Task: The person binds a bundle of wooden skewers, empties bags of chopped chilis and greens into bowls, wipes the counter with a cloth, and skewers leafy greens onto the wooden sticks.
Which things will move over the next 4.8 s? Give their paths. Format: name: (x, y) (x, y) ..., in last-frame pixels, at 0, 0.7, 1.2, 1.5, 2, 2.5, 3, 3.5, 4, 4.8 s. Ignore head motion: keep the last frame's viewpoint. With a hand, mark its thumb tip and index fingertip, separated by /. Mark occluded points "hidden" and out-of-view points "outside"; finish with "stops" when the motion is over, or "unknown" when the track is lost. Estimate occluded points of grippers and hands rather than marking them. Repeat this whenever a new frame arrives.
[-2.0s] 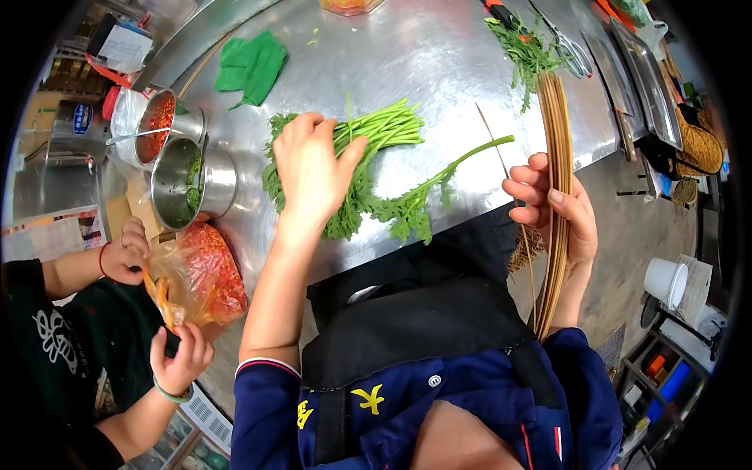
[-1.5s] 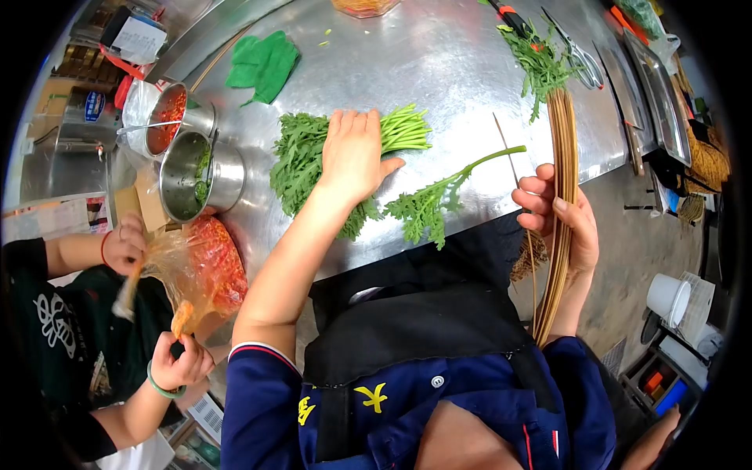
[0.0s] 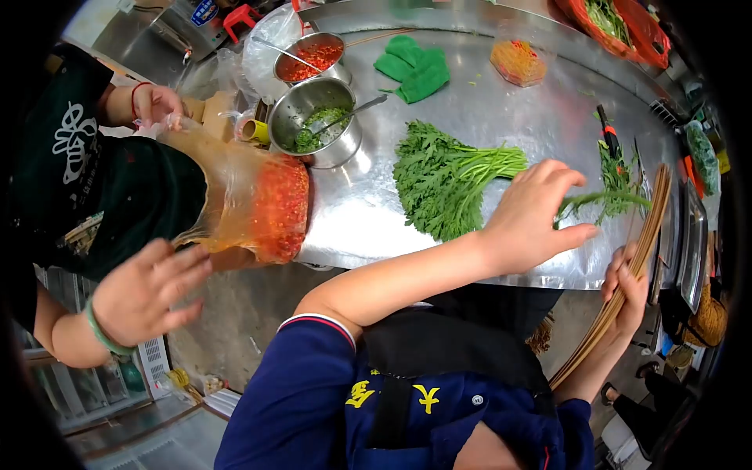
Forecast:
bundle of wooden skewers: (629, 282) (592, 198) (597, 199) (599, 189) stops
single leafy green stalk: (587, 200) (578, 141) stops
plastic bag of chopped red chilis: (261, 207) (261, 207) (261, 207) (261, 207) (276, 201) (279, 201) (283, 198) (286, 206) (277, 205) (298, 200)
steel bowl of chopped red chilis: (313, 63) (313, 63) (313, 63) (313, 63) (313, 63) (313, 63) (316, 78) (319, 97) stops
steel pot of chopped greens: (315, 121) (315, 121) (315, 121) (315, 121) (315, 121) (431, 58) (437, 65) stops
long metal spoon: (288, 54) (288, 54) (288, 54) (288, 54) (288, 54) (288, 54) (281, 62) (287, 82) stops
left hand: (587, 232)/(579, 183) (440, 260)/(439, 247) (396, 251)/(396, 246) (343, 256)/(345, 252) (237, 217)/(234, 213) (238, 222)/(240, 219) (251, 219)/(247, 208) (256, 227)/(260, 221) (234, 231)/(235, 221) (227, 222)/(244, 205)
right hand: (623, 270)/(625, 251) (605, 154)/(605, 148) (604, 142)/(613, 133) (506, 140)/(500, 124) (284, 117)/(299, 108) (360, 66)/(380, 62) (333, 75)/(345, 63) (289, 159)/(293, 140) (270, 155)/(274, 138) (285, 173)/(300, 169)

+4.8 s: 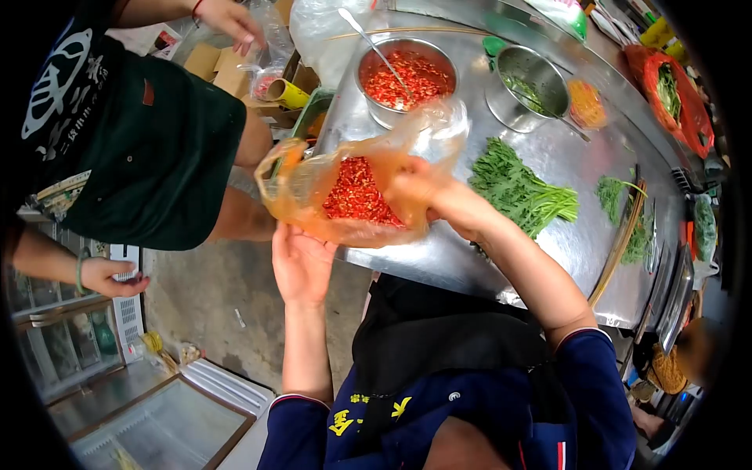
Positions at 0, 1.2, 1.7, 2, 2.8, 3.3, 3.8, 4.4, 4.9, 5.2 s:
plastic bag of chopped red chilis: (356, 194) (356, 208) (366, 211) (362, 203) (366, 207) (363, 198) (363, 203) (376, 219) (408, 211) (466, 159)
left hand: (284, 220)/(308, 199) (288, 225)/(299, 210) (307, 244)/(305, 236) (277, 221)/(295, 205) (310, 228)/(313, 213) (284, 200)/(296, 194) (304, 193)/(313, 187) (322, 216)/(326, 206) (344, 199)/(374, 191) (387, 146)/(421, 138)
right hand: (396, 184)/(390, 170) (397, 221)/(430, 142) (424, 201)/(425, 189) (419, 165)/(415, 155) (426, 201)/(422, 181) (425, 167)/(420, 178) (401, 161)/(388, 164) (400, 183)/(397, 168) (437, 156)/(416, 160) (493, 93)/(468, 105)

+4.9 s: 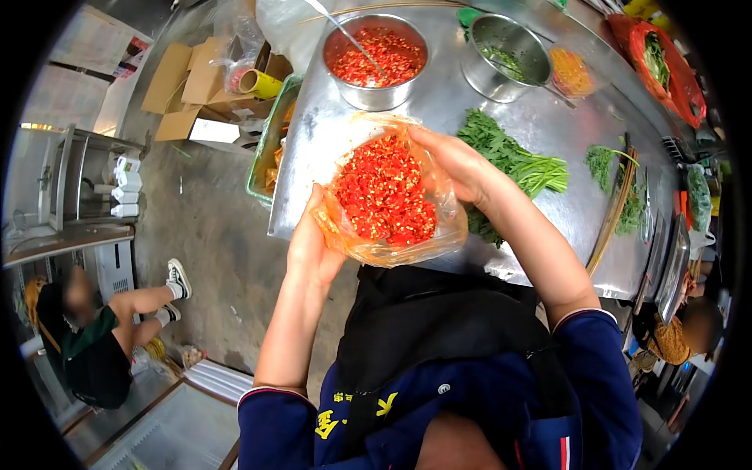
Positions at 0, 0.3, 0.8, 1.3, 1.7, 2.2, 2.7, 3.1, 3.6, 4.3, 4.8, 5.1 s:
plastic bag of chopped red chilis: (385, 190) (442, 128) (444, 29) (441, 14) (440, 16) (437, 18) (446, 19) (446, 16) (431, 15) (440, 33) (396, 104) (350, 181)
left hand: (317, 183)/(349, 172) (354, 122)/(389, 111) (397, 46)/(424, 29) (406, 27)/(428, 10) (419, 33)/(429, 18) (407, 30)/(422, 14) (415, 23)/(430, 8) (409, 20)/(425, 2) (402, 19)/(417, 1) (402, 28)/(438, 26) (321, 76)/(352, 81) (284, 183)/(299, 184)
right hand: (411, 129)/(390, 136) (465, 58)/(439, 73) outside outside outside outside outside outside outside outside (479, 21)/(449, 29) (427, 101)/(415, 105)

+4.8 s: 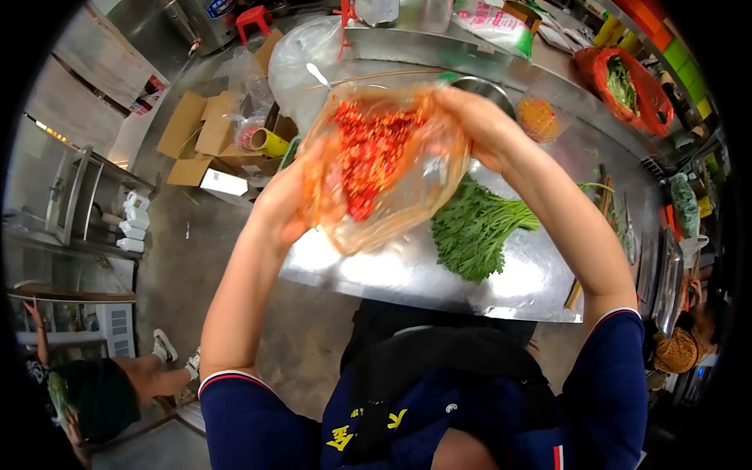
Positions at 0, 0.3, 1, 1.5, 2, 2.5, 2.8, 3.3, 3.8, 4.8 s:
plastic bag of chopped red chilis: (376, 162) (343, 225) (314, 263) (276, 242) (367, 230) (330, 241) (339, 241) (339, 237) (353, 233) (484, 257)
clear plastic bag of chopped greens: (60, 397) (60, 397) (60, 397) (60, 397) (60, 397) (60, 397) (60, 397) (60, 397) (60, 397) (651, 283)
left hand: (322, 142)/(344, 145) (291, 227)/(303, 229) (229, 175)/(226, 147) (261, 244)/(247, 221) (322, 197)/(321, 198) (303, 214)/(297, 200) (325, 221)/(328, 213) (306, 215)/(315, 209) (338, 224)/(331, 207) (588, 241)/(597, 228)
right hand: (435, 92)/(415, 101) (402, 160)/(395, 163) (240, 223)/(239, 207) (267, 266)/(263, 263) (355, 177)/(337, 176) (341, 240)/(330, 216) (336, 223)/(339, 215) (340, 217)/(334, 201) (243, 216)/(234, 178) (588, 244)/(586, 228)

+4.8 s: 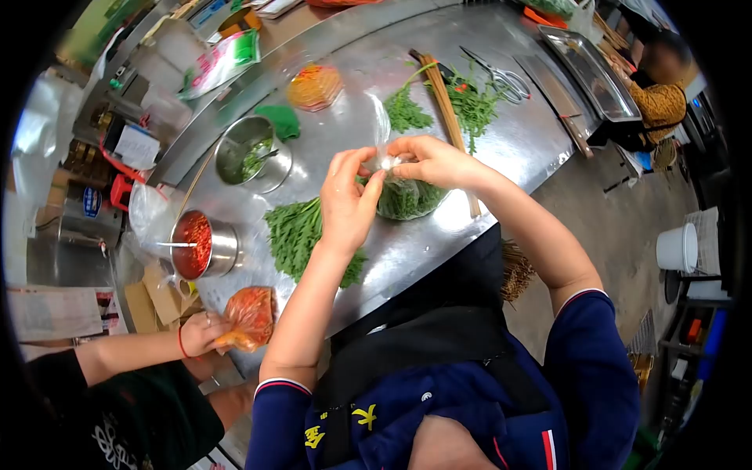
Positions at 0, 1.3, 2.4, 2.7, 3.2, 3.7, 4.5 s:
clear plastic bag of chopped greens: (405, 188) (418, 184) (427, 181) (423, 182) (422, 196) (418, 194) (336, 155)
left hand: (378, 174)/(374, 152) (351, 186)/(351, 174) (378, 185)/(378, 186) (373, 194)/(363, 177) (375, 178)/(382, 193) (344, 194)/(362, 194) (288, 151)/(307, 155)
right hand: (392, 170)/(384, 153) (480, 142)/(472, 134) (448, 160)/(450, 148) (472, 146)/(469, 143) (445, 178)/(444, 169) (471, 158)/(469, 152) (400, 101)/(396, 110)

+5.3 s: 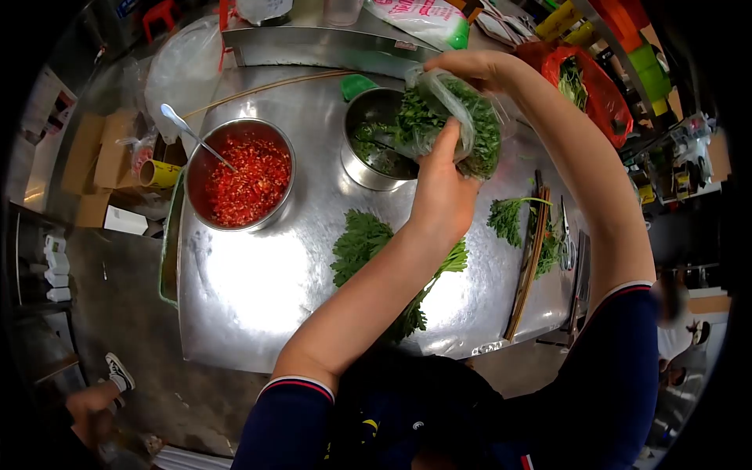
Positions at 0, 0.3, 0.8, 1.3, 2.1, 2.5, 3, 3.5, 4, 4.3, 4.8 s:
clear plastic bag of chopped greens: (452, 120) (451, 113) (441, 113) (446, 115) (441, 115) (436, 116) (439, 120) (437, 121) (438, 114) (438, 115) (447, 118)
left hand: (451, 120)/(465, 111) (451, 113)/(463, 104) (431, 115)/(454, 110) (456, 129)/(461, 123) (429, 119)/(451, 116) (422, 118)/(456, 120) (437, 124)/(453, 121) (440, 130)/(446, 125) (448, 129)/(448, 123) (445, 124)/(453, 122) (452, 130)/(471, 131)
right hand: (422, 74)/(427, 89) (411, 88)/(418, 95) (418, 80)/(417, 74) (440, 88)/(442, 81) (430, 81)/(428, 91) (427, 81)/(427, 85) (428, 89)/(429, 91) (427, 90)/(429, 91) (442, 86)/(439, 89) (426, 77)/(428, 91) (435, 77)/(437, 69)

